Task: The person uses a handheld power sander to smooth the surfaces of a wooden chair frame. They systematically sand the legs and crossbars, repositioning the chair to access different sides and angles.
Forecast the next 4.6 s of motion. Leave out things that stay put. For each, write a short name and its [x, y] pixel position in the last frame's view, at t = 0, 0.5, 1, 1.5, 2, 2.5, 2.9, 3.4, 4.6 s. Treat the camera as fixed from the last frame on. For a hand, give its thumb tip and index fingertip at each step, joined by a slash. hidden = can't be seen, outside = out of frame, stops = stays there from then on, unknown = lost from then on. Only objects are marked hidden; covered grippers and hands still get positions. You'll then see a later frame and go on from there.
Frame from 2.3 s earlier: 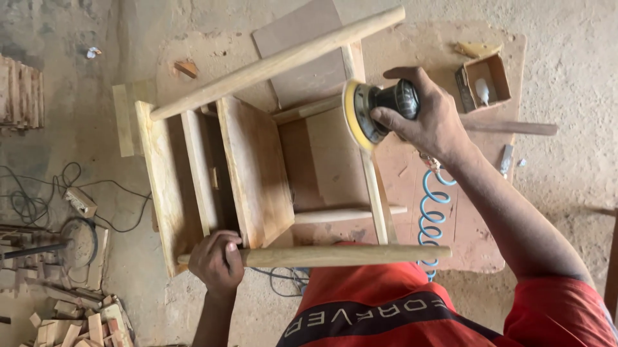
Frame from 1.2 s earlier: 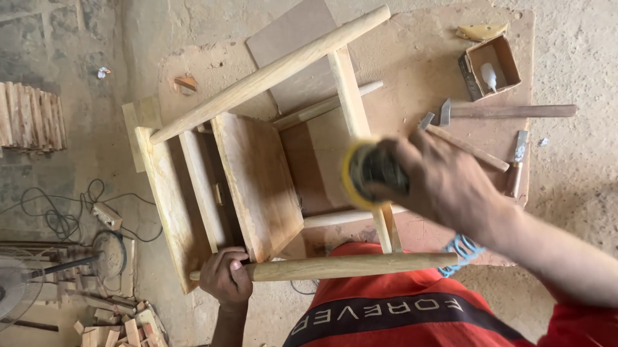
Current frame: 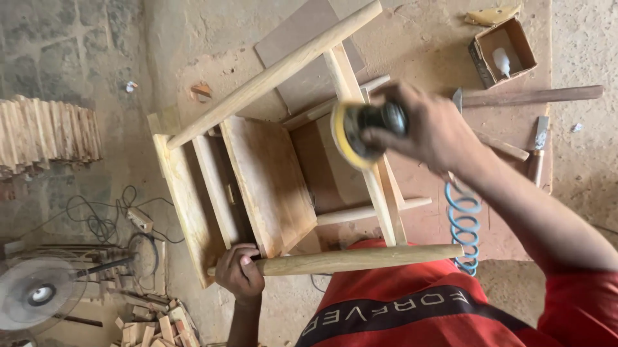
handheld air sander with yellow pad: [367, 129] [382, 142] [365, 137] [379, 194] [342, 68] [397, 157] [394, 212] [255, 234] [169, 203]
wooden chair frame with shelves: [285, 176] [281, 174] [277, 170] [274, 172] [270, 170] [263, 159] [256, 155] [241, 174] [261, 152]
left hand: [243, 253]/[256, 250] [239, 254]/[253, 250] [242, 248]/[253, 247] [243, 246]/[256, 244] [246, 245]/[261, 240] [257, 226]/[264, 223] [274, 241]/[264, 224] [245, 252]/[189, 216] [259, 225]/[241, 208]
right hand: [370, 138]/[380, 96] [381, 152]/[389, 110] [368, 150]/[374, 107] [379, 206]/[392, 165] [344, 71]/[351, 28] [402, 174]/[403, 128] [388, 219]/[391, 185] [260, 253]/[255, 226] [173, 219]/[164, 190]

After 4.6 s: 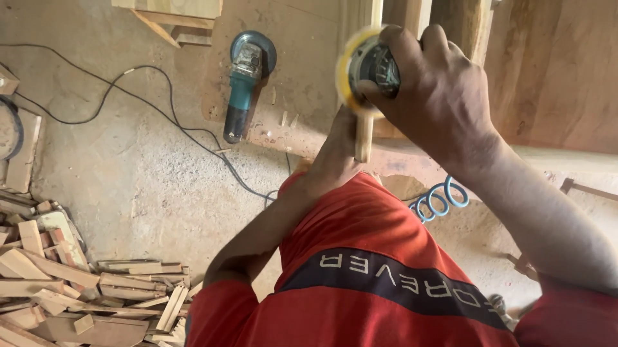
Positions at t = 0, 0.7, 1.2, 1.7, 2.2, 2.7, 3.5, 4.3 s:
handheld air sander with yellow pad: [373, 70] [368, 27] [370, 57] [372, 88] outside [381, 3] [378, 108] [370, 106]
wooden chair frame with shelves: [488, 63] [491, 55] [500, 57] [504, 70] [504, 71] [509, 68] [510, 59] [501, 58]
left hand: [366, 149]/[375, 120] [366, 150]/[367, 112] [369, 162]/[370, 121] [373, 185]/[361, 123] [382, 186]/[362, 120] [380, 188]/[362, 114] [371, 175]/[380, 151] [382, 145]/[389, 131]
right hand: [351, 98]/[387, 47] [356, 31]/outside unknown

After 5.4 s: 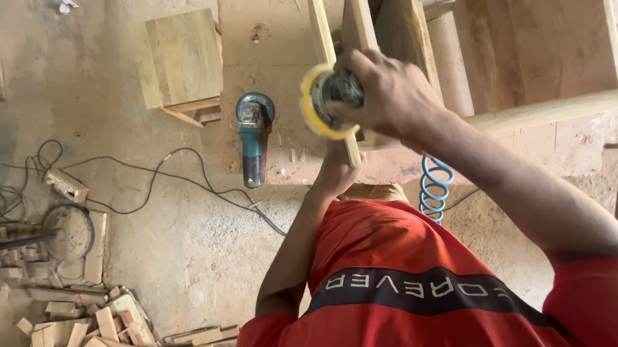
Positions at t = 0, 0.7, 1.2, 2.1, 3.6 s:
handheld air sander with yellow pad: [333, 97] [340, 122] [334, 52] [318, 3] [355, 153]
left hand: [364, 156]/[356, 127] [363, 166]/[364, 146] [364, 175]/[335, 132] [365, 173]/[342, 133] [365, 173]/[363, 150]
right hand: [334, 109]/[349, 69] [339, 141]/[344, 98] [331, 52]/[350, 17] outside [346, 173]/[359, 137]

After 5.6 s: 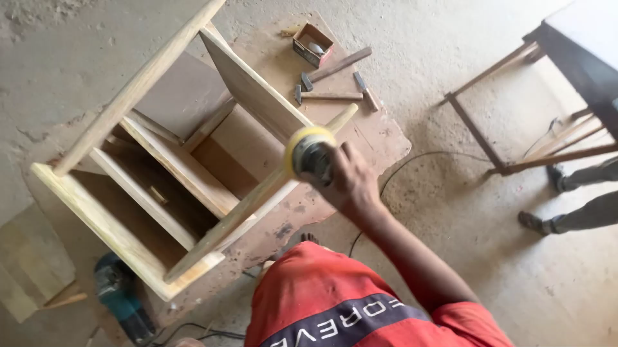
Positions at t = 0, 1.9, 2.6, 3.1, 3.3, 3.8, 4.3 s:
handheld air sander with yellow pad: [313, 158] [374, 103] [300, 90] [316, 93] [333, 100] [284, 54] [347, 101]
wooden chair frame with shelves: [193, 154] [193, 154] [219, 129] [239, 131] [242, 130] [252, 128] [253, 121]
right hand: [305, 180]/[328, 148] [369, 117]/[388, 81] [307, 106]/[298, 66] [324, 106]/[310, 71] [340, 117]/[328, 81] [290, 59]/[282, 27] [363, 118]/[339, 82]

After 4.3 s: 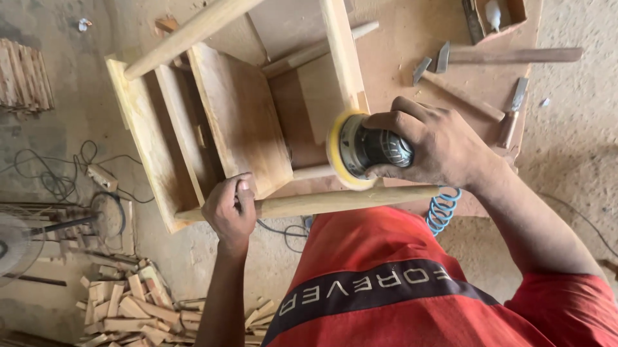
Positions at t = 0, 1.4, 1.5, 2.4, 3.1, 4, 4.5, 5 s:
handheld air sander with yellow pad: [369, 149] [341, 120] [338, 124] [339, 73] [348, 17] [346, 100] [336, 130] [357, 175]
wooden chair frame with shelves: [256, 118] [259, 124] [259, 121] [259, 125] [253, 127] [251, 125] [244, 126] [235, 122]
left hand: [242, 179]/[246, 173] [247, 187]/[251, 181] [248, 187]/[251, 181] [247, 188]/[251, 181] [244, 187]/[247, 180] [238, 182]/[243, 176] [237, 181]/[241, 174] [271, 180]/[273, 176]
right hand: [375, 178]/[374, 121] [341, 137]/[348, 95] [337, 140]/[342, 95] [340, 91]/[351, 37] [346, 28]/outside [344, 116]/[354, 59] [334, 144]/[348, 90] [364, 181]/[372, 156]

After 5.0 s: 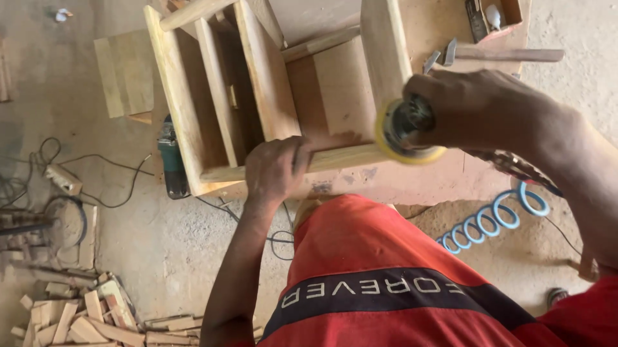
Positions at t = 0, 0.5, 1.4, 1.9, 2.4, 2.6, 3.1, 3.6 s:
handheld air sander with yellow pad: [408, 126] [389, 115] [456, 110] [282, 156] [465, 151] [395, 148] [387, 108] [453, 134]
wooden chair frame with shelves: [285, 79] [304, 71] [288, 67] [282, 61] [289, 76] [280, 69] [299, 35] [322, 17]
left hand: [308, 144]/[305, 146] [297, 170]/[307, 148] [229, 138]/[232, 126] [227, 138]/[234, 128] [242, 147]/[246, 138] [239, 147]/[241, 136] [221, 16]/[211, 1] outside
right hand: [416, 130]/[423, 109] [383, 130]/[413, 94] [434, 117]/[479, 98] [279, 182]/[284, 153] [449, 155]/[503, 155] [370, 157]/[425, 153] [365, 125]/[408, 107] [443, 139]/[486, 114]

